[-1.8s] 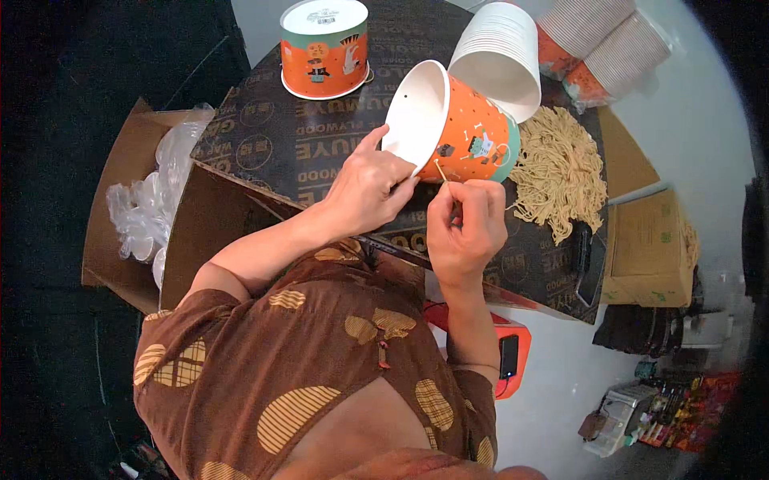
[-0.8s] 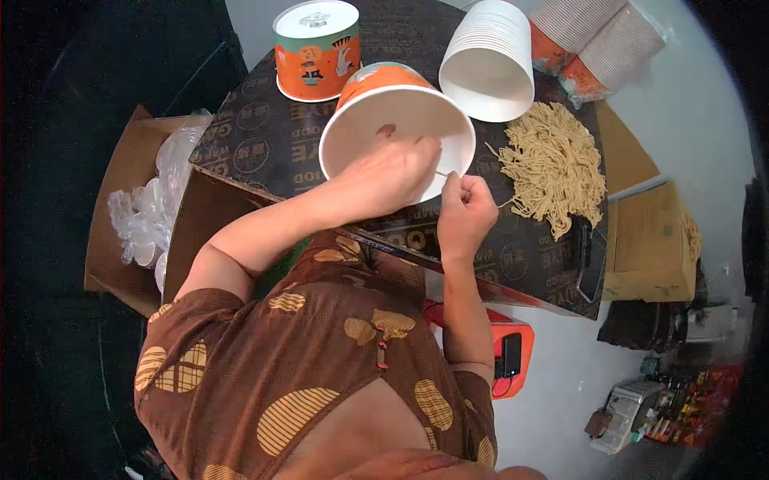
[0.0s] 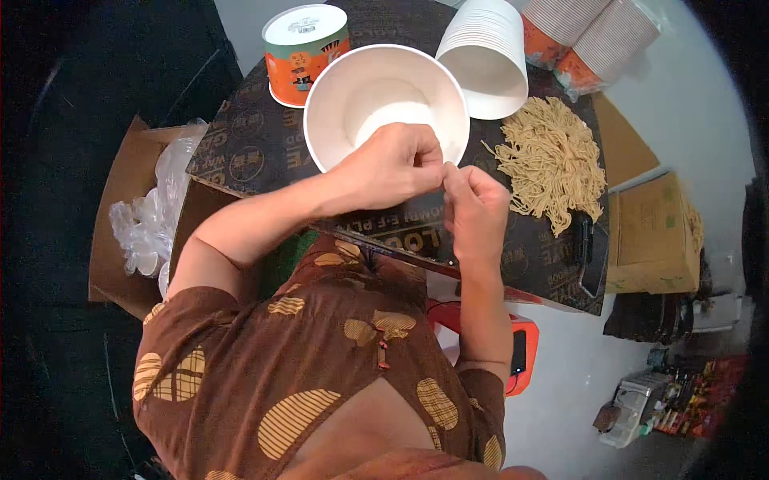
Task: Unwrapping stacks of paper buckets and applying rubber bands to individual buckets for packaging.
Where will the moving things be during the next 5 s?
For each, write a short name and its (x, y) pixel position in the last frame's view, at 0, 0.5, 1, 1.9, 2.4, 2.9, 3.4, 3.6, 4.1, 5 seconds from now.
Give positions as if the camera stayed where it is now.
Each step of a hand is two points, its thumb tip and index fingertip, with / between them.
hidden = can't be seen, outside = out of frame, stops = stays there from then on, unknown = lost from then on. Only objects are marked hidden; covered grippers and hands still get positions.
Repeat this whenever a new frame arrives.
orange printed paper bucket: (386, 115) (411, 136) (434, 141) (446, 138) (445, 139) (442, 137) (444, 133) (440, 130) (443, 126) (455, 131)
tan string: (448, 172) (464, 194) (476, 201) (501, 167) (503, 171) (501, 172) (490, 169) (491, 164) (494, 160) (505, 169)
left hand: (436, 169)/(425, 173) (464, 153)/(458, 162) (471, 180)/(469, 184) (477, 184)/(478, 185) (489, 176)/(485, 177) (479, 184)/(480, 177) (481, 174)/(486, 163) (477, 169)/(482, 157) (480, 169)/(484, 157) (486, 168)/(485, 164)
right hand: (450, 165)/(449, 194) (474, 192)/(477, 195) (480, 206)/(478, 207) (511, 188)/(517, 171) (493, 187)/(501, 183) (501, 183)/(505, 172) (495, 173)/(501, 171) (492, 172)/(493, 161) (495, 174)/(490, 164) (494, 181)/(499, 181)

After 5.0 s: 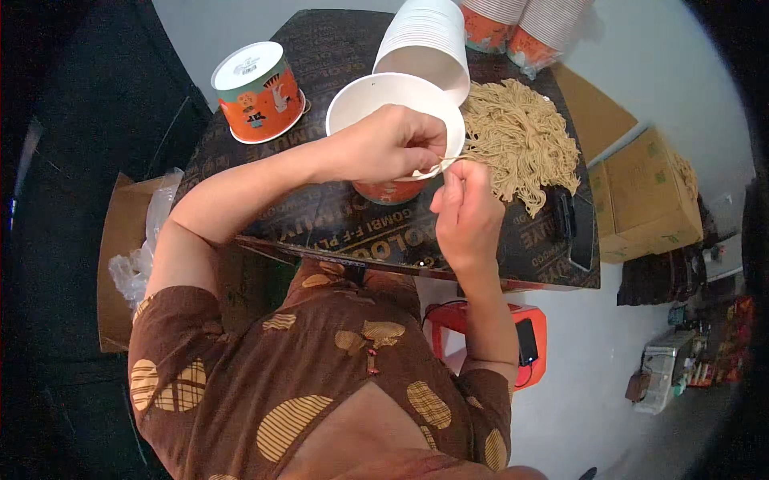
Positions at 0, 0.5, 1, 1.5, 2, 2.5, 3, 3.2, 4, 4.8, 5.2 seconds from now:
orange printed paper bucket: (394, 134) (391, 136) (394, 137) (394, 136) (393, 137) (397, 137) (394, 136) (397, 137) (357, 127) (379, 135) (376, 131)
tan string: (452, 160) (442, 161) (446, 168) (442, 167) (439, 166) (439, 166) (442, 181) (443, 183) (447, 140) (442, 159) (414, 170)
left hand: (432, 163)/(430, 159) (420, 150)/(417, 150) (424, 164)/(422, 158) (426, 169)/(422, 164) (429, 165)/(427, 162) (423, 165)/(424, 154) (415, 154)/(409, 152) (409, 143)/(403, 143) (360, 163)/(352, 148) (331, 166)/(341, 157) (363, 173)/(367, 167)
right hand: (444, 174)/(449, 173) (443, 190)/(450, 183) (450, 173)/(459, 167) (446, 165)/(453, 165) (441, 172)/(446, 167) (445, 170)/(436, 176) (457, 192)/(455, 205) (462, 197)/(460, 208) (487, 197)/(483, 199) (440, 206)/(436, 190) (393, 240)/(385, 226)

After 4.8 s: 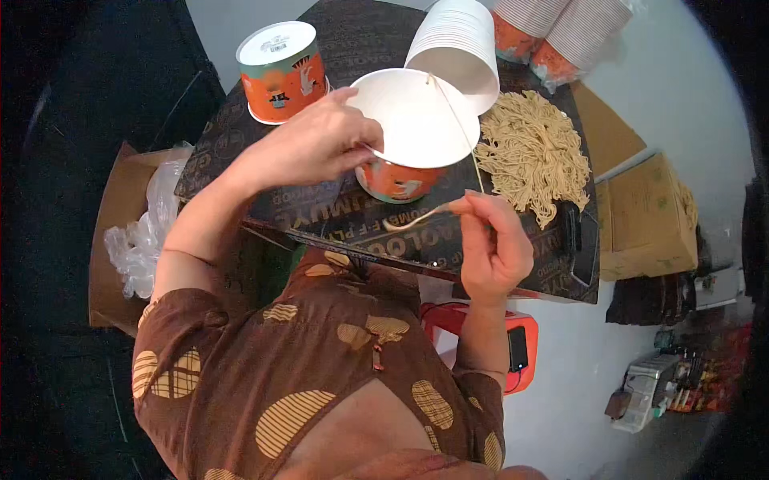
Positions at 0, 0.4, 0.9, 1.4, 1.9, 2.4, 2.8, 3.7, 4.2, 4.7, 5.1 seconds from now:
orange printed paper bucket: (408, 132) (407, 128) (411, 135) (411, 135) (411, 135) (411, 135) (406, 134) (392, 134) stops
tan string: (475, 166) (443, 172) (448, 171) (476, 158) (473, 152) (473, 149) (469, 145) (458, 132) stops
left hand: (357, 158)/(369, 150) (390, 169)/(395, 163) (411, 242)/(408, 222) (401, 226)/(389, 236) (403, 219)/(387, 227) (407, 214)/(389, 224) (374, 165)/(374, 141) (372, 176)/(379, 155) (410, 160)/(424, 158) (412, 152)/(423, 147) (408, 231)/(400, 209)
right hand: (466, 210)/(466, 195) (415, 239)/(410, 225) (453, 219)/(454, 207) (415, 232)/(419, 217) (412, 232)/(414, 219) (411, 229)/(408, 215) (420, 214)/(425, 217) (418, 200)/(423, 204) (422, 200)/(426, 197) (424, 204)/(430, 200) (420, 222)/(423, 216)

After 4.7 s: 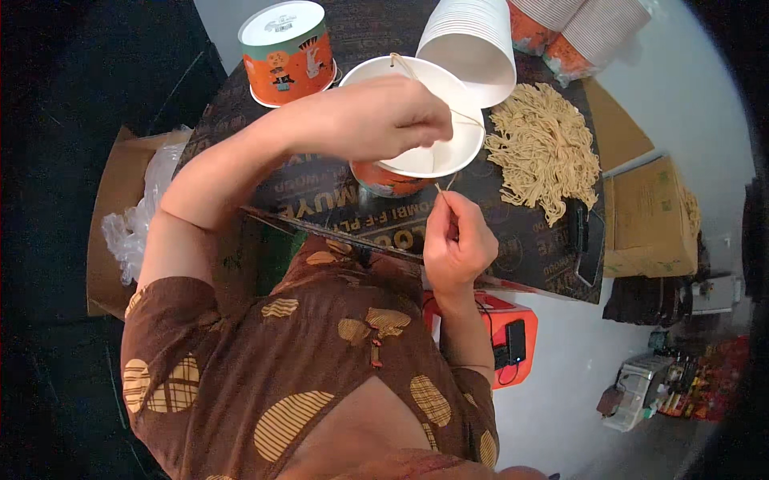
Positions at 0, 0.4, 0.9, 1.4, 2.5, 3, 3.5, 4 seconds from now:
tan string: (478, 126) (477, 126) (479, 127) (478, 125) (473, 123) (462, 138) (442, 130) (445, 137)
left hand: (429, 144)/(439, 139) (422, 228)/(414, 204) (396, 160)/(393, 156) (393, 126)/(389, 120) (426, 157)/(410, 159) (432, 148)/(420, 155) (445, 180)/(439, 174) (446, 168)/(439, 165)
right hand: (437, 198)/(444, 194) (433, 217)/(437, 212) (436, 205)/(442, 207) (430, 193)/(437, 195) (433, 195)/(441, 186) (453, 186)/(461, 178) (468, 150)/(465, 138) (466, 168)/(473, 153)

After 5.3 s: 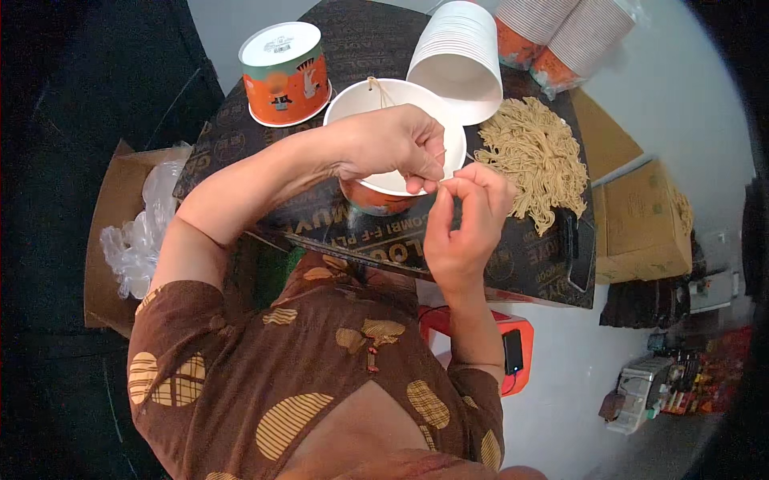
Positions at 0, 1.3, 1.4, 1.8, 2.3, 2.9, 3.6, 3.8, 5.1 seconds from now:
orange printed paper bucket: (393, 143) (388, 139) (387, 138) (389, 138) (390, 141) (401, 136) (405, 132) (406, 133) (410, 140)
tan string: (439, 170) (378, 113) (377, 110) (379, 111) (417, 135) (374, 150) (346, 160) (348, 162) (349, 144)
left hand: (440, 179)/(431, 174) (427, 170)/(422, 157) (428, 171)/(422, 157) (425, 175)/(423, 160) (421, 172)/(415, 161) (434, 178)/(425, 169) (416, 177)/(420, 167) (420, 177)/(426, 168) (415, 173)/(409, 167)
right hand: (444, 188)/(450, 182) (444, 171)/(443, 158) (444, 172)/(441, 158) (437, 172)/(440, 161) (457, 156)/(462, 148) (480, 149)/(471, 137) (450, 162)/(441, 155) (447, 162)/(441, 152) (452, 181)/(456, 178)

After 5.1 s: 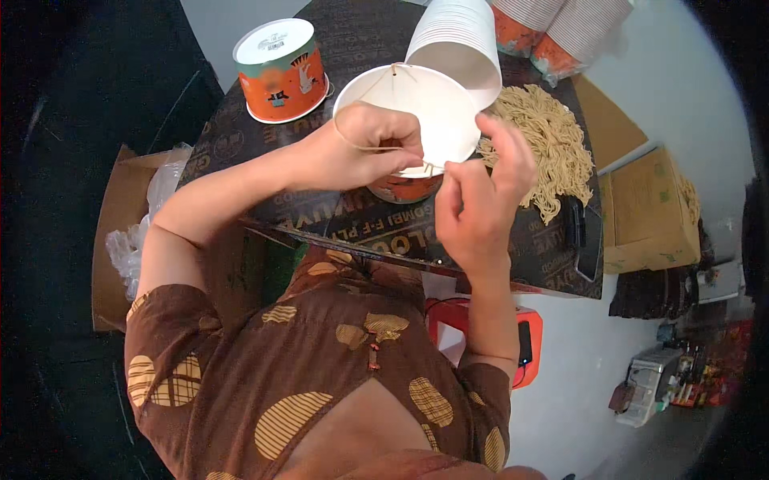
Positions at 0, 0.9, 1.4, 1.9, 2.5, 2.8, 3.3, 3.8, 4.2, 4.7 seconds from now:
orange printed paper bucket: (406, 130) (412, 133) (404, 127) (383, 120) (337, 136) (333, 136) (342, 137) stops
tan string: (344, 136) (397, 101) (407, 104) (398, 100) (376, 101) (361, 96) (381, 120) (373, 159) (378, 139) (376, 142)
left hand: (413, 163)/(407, 157) (436, 156)/(428, 155) (445, 157)/(437, 156) (420, 158)/(421, 153) (396, 144)/(411, 152) (378, 151)/(387, 147) (368, 175)/(389, 160) (353, 160)/(388, 112) (347, 173)/(380, 120) (348, 182)/(385, 121)
right hand: (451, 169)/(454, 167) (441, 200)/(448, 200) (435, 188)/(440, 185) (414, 182)/(421, 184) (399, 178)/(399, 170) (391, 180)/(387, 170) (383, 189)/(377, 178) (385, 183)/(381, 176) (382, 177)/(383, 174) (378, 180)/(381, 176)

